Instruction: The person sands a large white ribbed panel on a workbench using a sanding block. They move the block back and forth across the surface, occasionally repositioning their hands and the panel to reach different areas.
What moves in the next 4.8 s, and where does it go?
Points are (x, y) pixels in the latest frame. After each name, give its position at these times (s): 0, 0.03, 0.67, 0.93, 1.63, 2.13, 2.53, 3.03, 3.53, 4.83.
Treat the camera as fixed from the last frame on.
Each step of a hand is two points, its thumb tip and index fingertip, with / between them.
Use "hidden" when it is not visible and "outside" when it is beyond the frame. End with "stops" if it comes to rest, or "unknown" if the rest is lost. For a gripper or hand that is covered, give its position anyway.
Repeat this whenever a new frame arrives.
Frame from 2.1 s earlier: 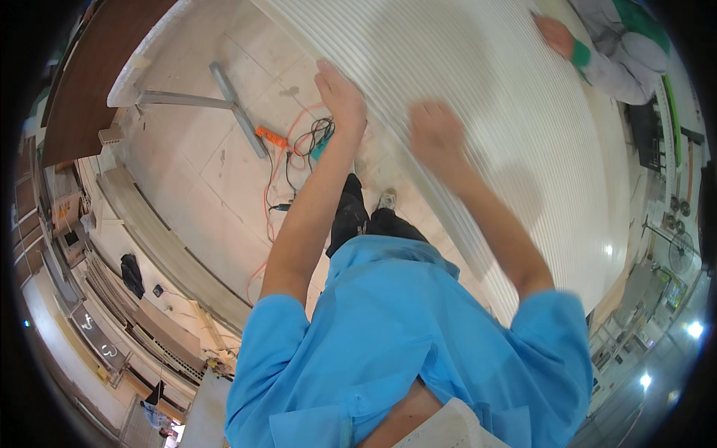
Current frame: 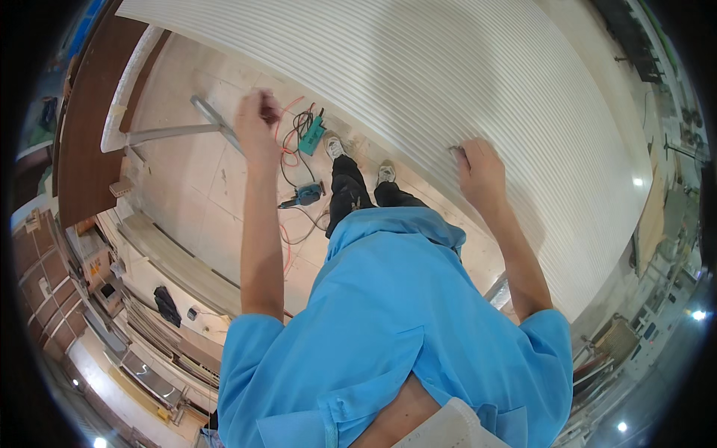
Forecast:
small dark folded sanding pad: (456, 151) (456, 152) hidden hidden hidden hidden (447, 145) (404, 100) hidden (421, 109)
left hand: (261, 94)/(276, 95) (242, 91)/(255, 90) (238, 46)/(263, 53) (243, 44)/(264, 56) (237, 46)/(261, 53) (237, 43)/(259, 52) (219, 43)/(241, 47) (224, 44)/(250, 51) (234, 45)/(258, 52) (226, 40)/(247, 52)
right hand: (460, 152)/(463, 149) (460, 152)/(463, 149) (259, 23)/(257, 19) (219, 3)/(222, 3) (340, 56)/(338, 53) (276, 27)/(274, 25) (453, 146)/(456, 145) (405, 101)/(410, 99) outside (424, 110)/(421, 104)

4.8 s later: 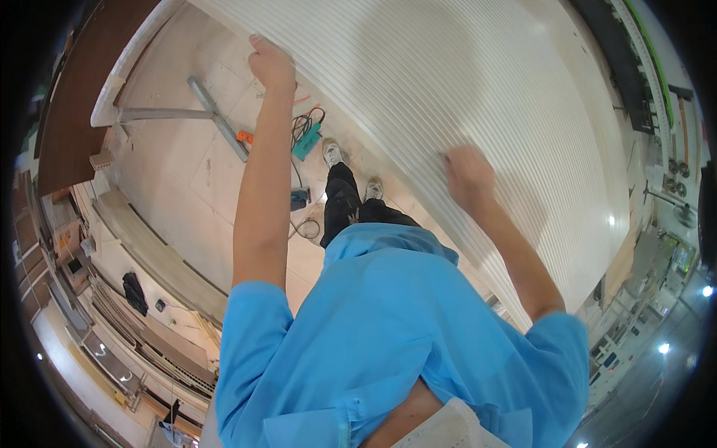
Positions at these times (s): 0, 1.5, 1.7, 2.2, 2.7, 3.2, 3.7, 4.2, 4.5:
small dark folded sanding pad: (445, 158) (476, 192) (417, 114) (446, 150) (472, 186) (435, 138) (458, 165) (477, 190) hidden
left hand: (254, 35)/(271, 51) (259, 40)/(279, 53) (263, 43)/(283, 57) (267, 46)/(283, 62) (247, 40)/(272, 49) (252, 43)/(270, 58) (259, 46)/(279, 61) (252, 44)/(273, 53) (253, 43)/(273, 54)
right hand: (447, 159)/(446, 154) (479, 197)/(478, 187) (422, 121)/(419, 113) (285, 1)/outside (470, 184)/(473, 179) (439, 145)/(439, 138) outside (479, 195)/(479, 189) (348, 54)/(344, 50)

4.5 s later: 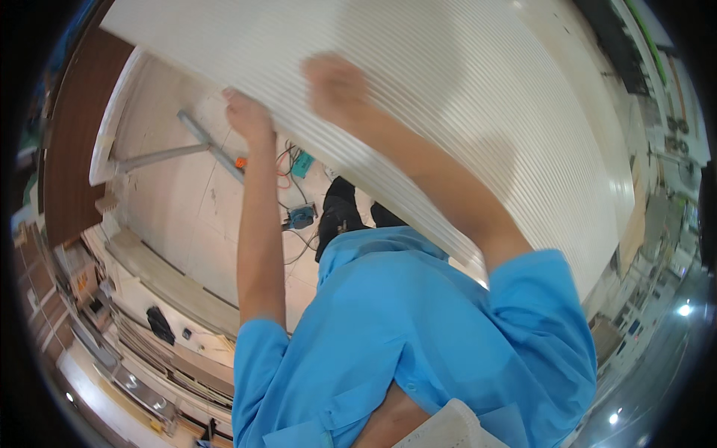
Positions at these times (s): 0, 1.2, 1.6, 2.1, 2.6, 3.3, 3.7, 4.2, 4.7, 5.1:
small dark folded sanding pad: hidden hidden hidden (482, 193) (458, 229) (464, 173) (401, 125) hidden hidden hidden
left hand: (229, 88)/(252, 92) (228, 93)/(254, 94) (234, 91)/(257, 97) (451, 203)/(438, 189) (451, 212)/(454, 226) (224, 114)/(228, 117) (252, 85)/(233, 105) (257, 82)/(235, 104) (255, 84)/(235, 106) (253, 81)/(228, 104)
right hand: (323, 84)/(318, 81) (349, 96)/(346, 91) (278, 46)/(276, 44) (484, 179)/(481, 178) (460, 238)/(466, 224) (463, 175)/(468, 175) (407, 133)/(405, 126) (282, 39)/(278, 35) (431, 148)/(428, 143) (353, 88)/(347, 80)

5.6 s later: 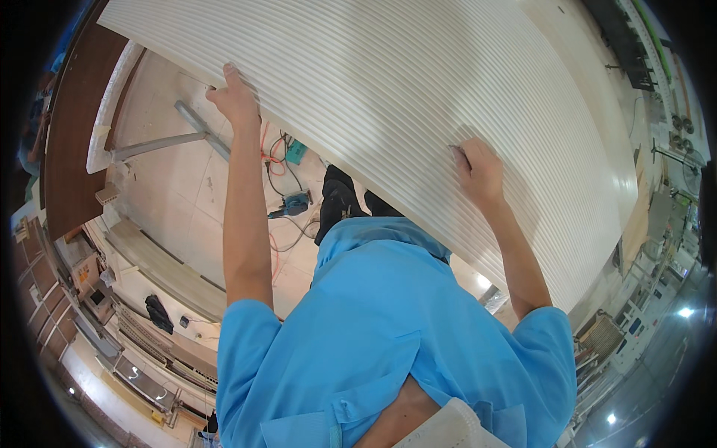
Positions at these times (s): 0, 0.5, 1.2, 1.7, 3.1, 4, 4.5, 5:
left hand: (230, 63)/(217, 85) (241, 68)/(227, 87) (239, 68)/(223, 92) (235, 66)/(215, 91) (240, 69)/(223, 89) (278, 33)/(242, 22) (224, 39)/(200, 31) (233, 38)/(207, 31)
right hand: (457, 153)/(460, 152) (284, 29)/(283, 25) (470, 173)/(470, 169) (322, 50)/(311, 46) (295, 24)/(290, 23) (466, 145)/(465, 141) (468, 161)/(468, 157) (230, 1)/(228, 0)

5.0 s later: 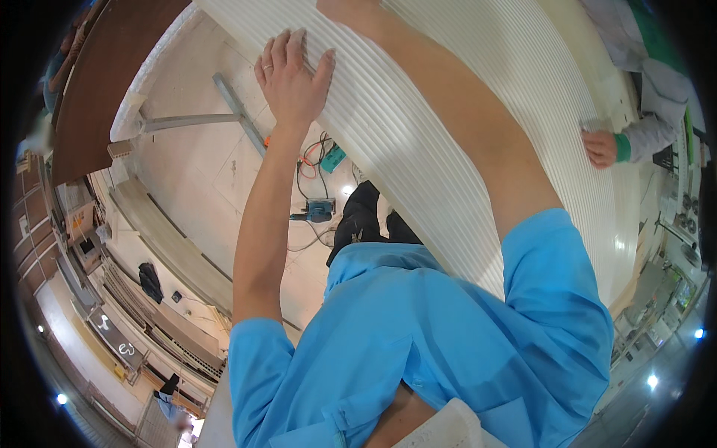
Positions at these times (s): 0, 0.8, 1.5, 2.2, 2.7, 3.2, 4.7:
small dark folded sanding pad: hidden hidden (509, 235) (517, 239) (522, 242) hidden hidden
left hand: (333, 52)/(300, 29) (352, 47)/(329, 18) (354, 41)/(328, 11) (346, 37)/(331, 18) (355, 37)/(333, 19) (351, 38)/(336, 12) (358, 41)/(346, 17)
right hand: (331, 0)/outside (383, 55)/(377, 50) (510, 237)/(513, 238) (353, 12)/(348, 3) (520, 244)/(521, 239) (395, 68)/(388, 59) (510, 203)/(511, 198)

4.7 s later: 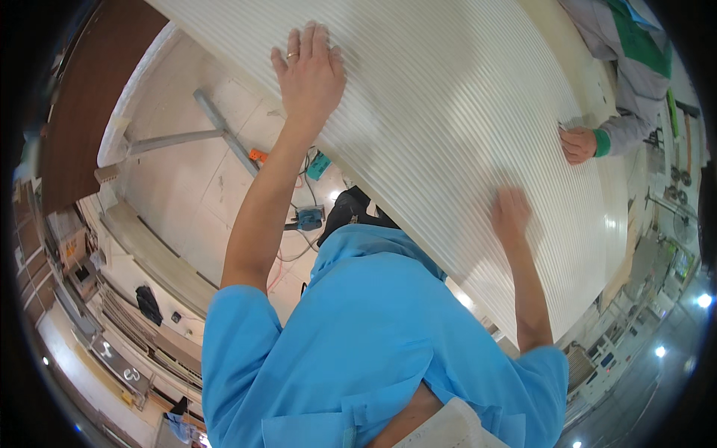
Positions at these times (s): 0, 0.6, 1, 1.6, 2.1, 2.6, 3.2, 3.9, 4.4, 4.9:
small dark folded sanding pad: hidden hidden (500, 207) (462, 147) hidden hidden (516, 217) (513, 211) (510, 207) (510, 202)
left hand: (335, 50)/(322, 27) (324, 45)/(309, 23) (320, 46)/(306, 23) (329, 53)/(315, 29) (334, 52)/(318, 30) (333, 52)/(317, 29) (325, 51)/(309, 27) (335, 53)/(319, 30) (338, 57)/(321, 31) (331, 53)/(314, 28)
right hand: (496, 195)/(497, 190) (384, 67)/(376, 59) (500, 211)/(503, 210) (467, 157)/(467, 150) (391, 56)/(383, 48) (406, 76)/(403, 74) (511, 215)/(515, 213) (350, 18)/(344, 12) (512, 208)/(513, 203) (341, 13)/(333, 4)

